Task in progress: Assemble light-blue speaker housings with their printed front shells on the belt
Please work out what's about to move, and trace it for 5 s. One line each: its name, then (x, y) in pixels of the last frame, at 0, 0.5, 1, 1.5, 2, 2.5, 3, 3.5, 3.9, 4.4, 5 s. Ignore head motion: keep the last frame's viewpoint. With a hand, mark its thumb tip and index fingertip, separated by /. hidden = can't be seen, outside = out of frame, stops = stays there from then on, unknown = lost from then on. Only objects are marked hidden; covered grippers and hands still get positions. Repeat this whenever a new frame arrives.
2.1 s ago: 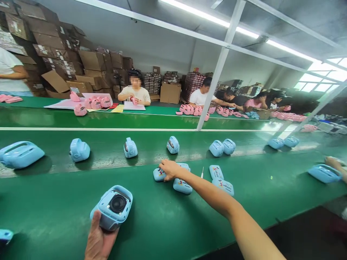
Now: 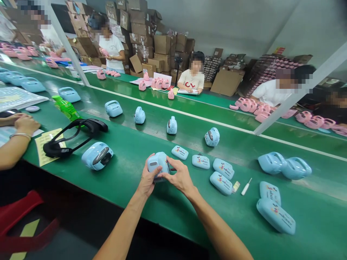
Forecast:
light-blue speaker housing: (157, 166) (161, 168) (164, 171) (164, 173) (162, 175) (163, 169) (163, 167) (161, 170) (164, 167) (220, 133) (211, 138)
light-blue speaker housing: (272, 162) (272, 162) (272, 162) (272, 162) (272, 162) (272, 162) (272, 162) (272, 162) (272, 162) (272, 162) (250, 151)
printed light-blue front shell: (163, 165) (158, 166) (164, 172) (166, 174) (166, 177) (162, 169) (162, 173) (162, 177) (163, 175) (215, 135) (208, 140)
left hand: (163, 166)/(154, 154) (154, 159)/(160, 156) (162, 162)/(164, 160) (165, 167)/(162, 159) (168, 173)/(160, 162) (161, 167)/(157, 160) (152, 158)/(158, 163) (148, 161)/(158, 163) (151, 154)/(158, 159) (162, 163)/(160, 161) (162, 165)/(163, 164)
right hand: (158, 175)/(163, 157) (170, 175)/(170, 156) (163, 188)/(161, 161) (165, 198)/(163, 162) (165, 198)/(162, 166) (165, 183)/(171, 154) (163, 179)/(169, 157) (173, 161)/(166, 163) (168, 167)/(166, 159) (216, 137)/(224, 137) (253, 148)/(255, 146)

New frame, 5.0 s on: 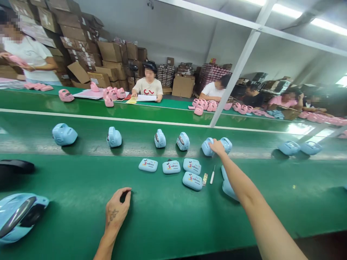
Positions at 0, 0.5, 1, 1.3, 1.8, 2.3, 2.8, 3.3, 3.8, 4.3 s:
light-blue speaker housing: (208, 147) (158, 183) (95, 216) (101, 211) (99, 215) (103, 214) (109, 215) (107, 220) (112, 218) (131, 192)
printed light-blue front shell: (148, 165) (148, 165) (145, 169) (134, 181) (119, 201) (118, 206) (124, 208) (123, 211) (124, 213) (132, 198)
left hand: (128, 192)/(130, 190) (164, 204)/(156, 181) (81, 213)/(101, 201) (99, 203)/(101, 197) (106, 202)/(103, 192) (112, 201)/(109, 191) (117, 202)/(117, 193) (120, 208)/(112, 194) (122, 204)/(115, 195) (118, 191)/(122, 185)
right hand: (211, 143)/(212, 140) (164, 169)/(162, 161) (144, 176)/(144, 167) (140, 175)/(132, 181) (121, 211)/(119, 190) (118, 231)/(119, 189) (125, 237)/(115, 194) (125, 242)/(113, 202) (123, 244)/(113, 203) (138, 202)/(143, 177)

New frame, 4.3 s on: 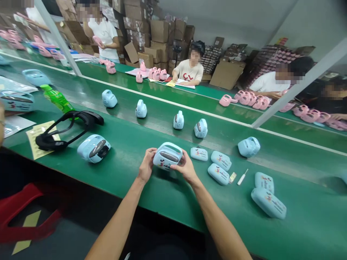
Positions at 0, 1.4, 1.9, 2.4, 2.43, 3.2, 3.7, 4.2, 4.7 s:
light-blue speaker housing: (168, 156) (221, 131) (226, 129) (222, 128) stops
light-blue speaker housing: (249, 147) (249, 147) (249, 147) (249, 142) (249, 142) (170, 161) (169, 163) (170, 162) (172, 161)
printed light-blue front shell: (165, 162) (216, 135) (221, 131) (218, 130) stops
printed light-blue front shell: (219, 173) (219, 173) (219, 173) (219, 173) (219, 173) (215, 167) (214, 167) (215, 165) (197, 161)
left hand: (156, 153)/(158, 150) (161, 151)/(160, 149) (165, 157)/(166, 156) (168, 159)/(168, 156) (169, 159)/(169, 156) (157, 154)/(164, 152) (163, 161)/(162, 153) (163, 158)/(164, 151) (171, 156)/(166, 148)
right hand: (169, 167)/(174, 150) (225, 130)/(220, 132) (226, 130)/(228, 130) (244, 135)/(244, 131) (243, 135)/(242, 130) (213, 177)/(218, 165) (213, 174)/(212, 160) (218, 178)/(210, 161) (200, 164)/(195, 150)

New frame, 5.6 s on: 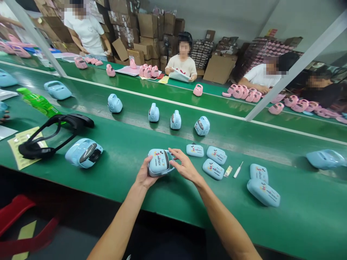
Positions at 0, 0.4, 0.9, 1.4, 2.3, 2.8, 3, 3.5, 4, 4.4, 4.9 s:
light-blue speaker housing: (160, 162) (161, 164) (161, 167) (159, 169) (159, 160) (155, 163) (155, 163) (154, 162) (155, 160) (166, 155) (192, 139)
printed light-blue front shell: (158, 160) (159, 163) (161, 167) (162, 170) (157, 166) (154, 170) (154, 170) (154, 170) (156, 168) (169, 157) (199, 140)
left hand: (155, 155)/(159, 154) (155, 157)/(159, 155) (159, 161)/(157, 156) (161, 166)/(154, 155) (144, 154)/(148, 153) (140, 155)/(151, 156) (138, 154)/(149, 156) (138, 155)/(151, 155) (138, 154)/(147, 154) (148, 149)/(156, 146) (145, 151)/(148, 142)
right hand: (169, 162)/(165, 150) (164, 172)/(163, 151) (160, 187)/(158, 155) (161, 191)/(157, 157) (159, 172)/(166, 149) (160, 157)/(156, 155) (161, 157)/(158, 157) (168, 153)/(157, 154) (171, 147)/(159, 152) (173, 149)/(170, 149) (201, 139)/(198, 139)

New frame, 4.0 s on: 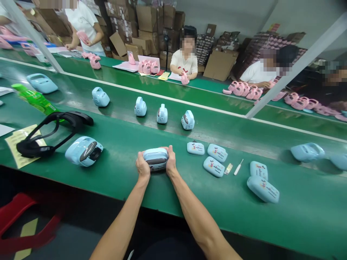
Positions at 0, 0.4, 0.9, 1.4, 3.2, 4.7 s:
light-blue speaker housing: (156, 159) (168, 154) (198, 137) (224, 119) (211, 118) (211, 118)
light-blue speaker housing: (84, 151) (84, 151) (84, 151) hidden (145, 145) (162, 149)
printed light-blue front shell: (156, 166) (171, 155) (205, 137) (221, 120) (208, 119) (208, 119)
printed light-blue front shell: (195, 148) (195, 148) (195, 148) (195, 148) (194, 139) (160, 148)
left hand: (138, 153)/(148, 153) (149, 148)/(157, 145) (146, 150)/(148, 141) (148, 149)/(150, 141) (131, 140)/(145, 135) (156, 148)/(157, 143)
right hand: (172, 146)/(159, 150) (174, 147)/(171, 148) (202, 138)/(198, 138) (214, 124)/(226, 121) (189, 144)/(193, 135) (166, 160)/(160, 154)

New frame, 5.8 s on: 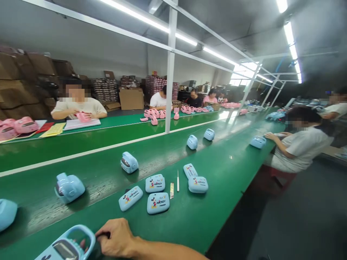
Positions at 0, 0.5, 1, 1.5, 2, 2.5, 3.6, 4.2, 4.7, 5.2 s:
light-blue speaker housing: hidden hidden outside outside outside outside outside outside outside (91, 248)
printed light-blue front shell: hidden hidden outside outside outside outside outside outside outside (93, 239)
right hand: (99, 240)/(88, 239) (99, 239)/(89, 236) (100, 243)/(89, 243) (101, 251)/(92, 257) outside outside outside (88, 250)/outside (95, 233)/(78, 259) (99, 225)/(93, 238)

